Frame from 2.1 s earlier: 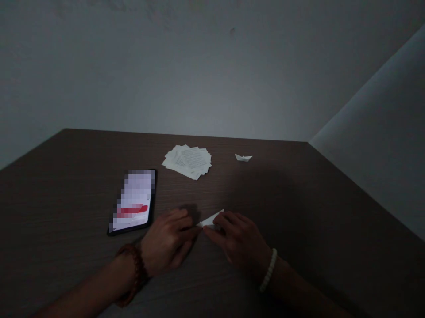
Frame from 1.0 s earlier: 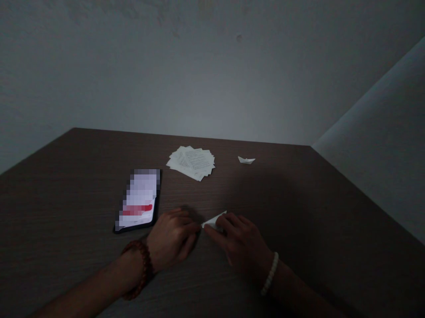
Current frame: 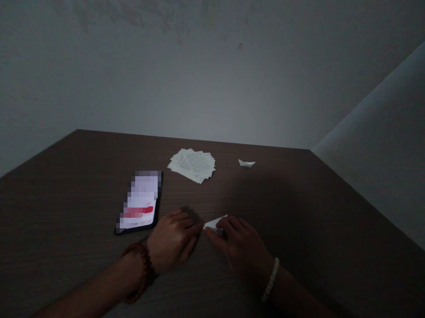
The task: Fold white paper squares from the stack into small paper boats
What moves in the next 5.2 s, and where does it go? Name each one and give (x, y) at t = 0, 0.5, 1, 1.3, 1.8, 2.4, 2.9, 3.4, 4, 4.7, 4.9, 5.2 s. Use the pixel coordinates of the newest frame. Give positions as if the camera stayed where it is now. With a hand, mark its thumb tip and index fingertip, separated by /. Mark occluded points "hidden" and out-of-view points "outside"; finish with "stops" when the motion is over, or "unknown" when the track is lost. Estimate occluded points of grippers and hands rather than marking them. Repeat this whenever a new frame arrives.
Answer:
left hand: (196, 233)/(205, 229) (195, 234)/(203, 232) (196, 235)/(203, 235) (201, 231)/(201, 235) (202, 229)/(207, 224) (199, 225)/(199, 225) (197, 224)/(201, 224) (201, 227)/(209, 223) (206, 220)/(211, 213) (204, 225)/(214, 220) (203, 226)/(217, 224) (202, 233)/(215, 231)
right hand: (217, 242)/(205, 230) (220, 243)/(208, 234) (229, 243)/(222, 245) (225, 226)/(222, 216) (223, 230)/(226, 226) (223, 229)/(225, 233) (218, 232)/(223, 234) (218, 235)/(215, 221) (216, 231)/(209, 222) (219, 226)/(214, 220) (222, 225)/(215, 223) (223, 228)/(214, 225)

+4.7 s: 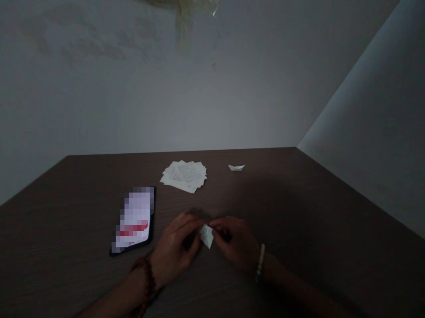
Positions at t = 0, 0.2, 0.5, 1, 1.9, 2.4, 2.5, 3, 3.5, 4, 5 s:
folded white paper square: (207, 235) (207, 235) (208, 235) (208, 236) (206, 237) (204, 242) (204, 242) (206, 244) (209, 239) stops
left hand: (198, 233)/(208, 227) (198, 235)/(210, 230) (197, 242)/(211, 238) (200, 244)/(210, 241) (201, 234)/(203, 240) (201, 239)/(204, 244) (201, 237)/(203, 246) (202, 235)/(203, 237) (202, 241)/(209, 231) (202, 240)/(207, 229) (204, 238)/(208, 229)
right hand: (214, 232)/(209, 227) (217, 231)/(210, 230) (218, 234)/(209, 232) (213, 236)/(212, 232) (212, 235)/(212, 232) (209, 240)/(211, 241) (209, 239)/(213, 241) (214, 233)/(215, 239) (215, 232)/(213, 234) (220, 237)/(214, 236) (216, 247)/(214, 236)

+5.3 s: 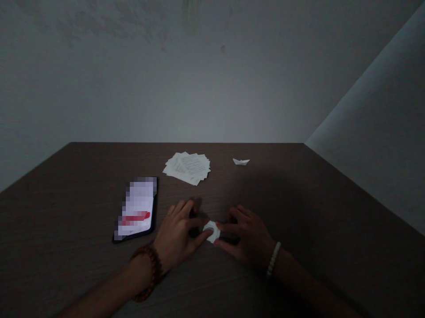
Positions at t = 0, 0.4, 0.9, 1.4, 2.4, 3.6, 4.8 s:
left hand: (211, 230)/(210, 223) (209, 231)/(209, 223) (205, 237)/(208, 223) (203, 227)/(208, 222) (199, 247)/(210, 242) (204, 242)/(209, 240) (200, 230)/(197, 236)
right hand: (216, 243)/(215, 229) (217, 241)/(215, 226) (216, 239)/(215, 228) (218, 231)/(216, 227) (214, 239)/(215, 228) (219, 241)/(218, 237) (219, 233)/(219, 233)

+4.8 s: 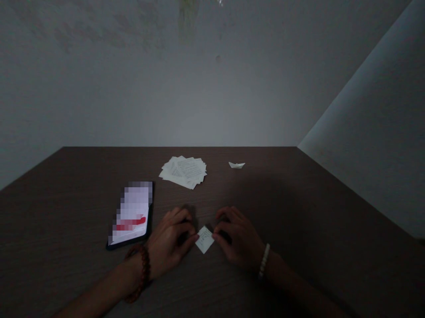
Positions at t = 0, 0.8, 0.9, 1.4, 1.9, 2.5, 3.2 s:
left hand: (196, 234)/(193, 240) (198, 233)/(191, 238) (197, 233)/(191, 236) (198, 238)/(195, 240) (203, 240)/(204, 233) (201, 239)/(200, 238) (202, 235)/(201, 246)

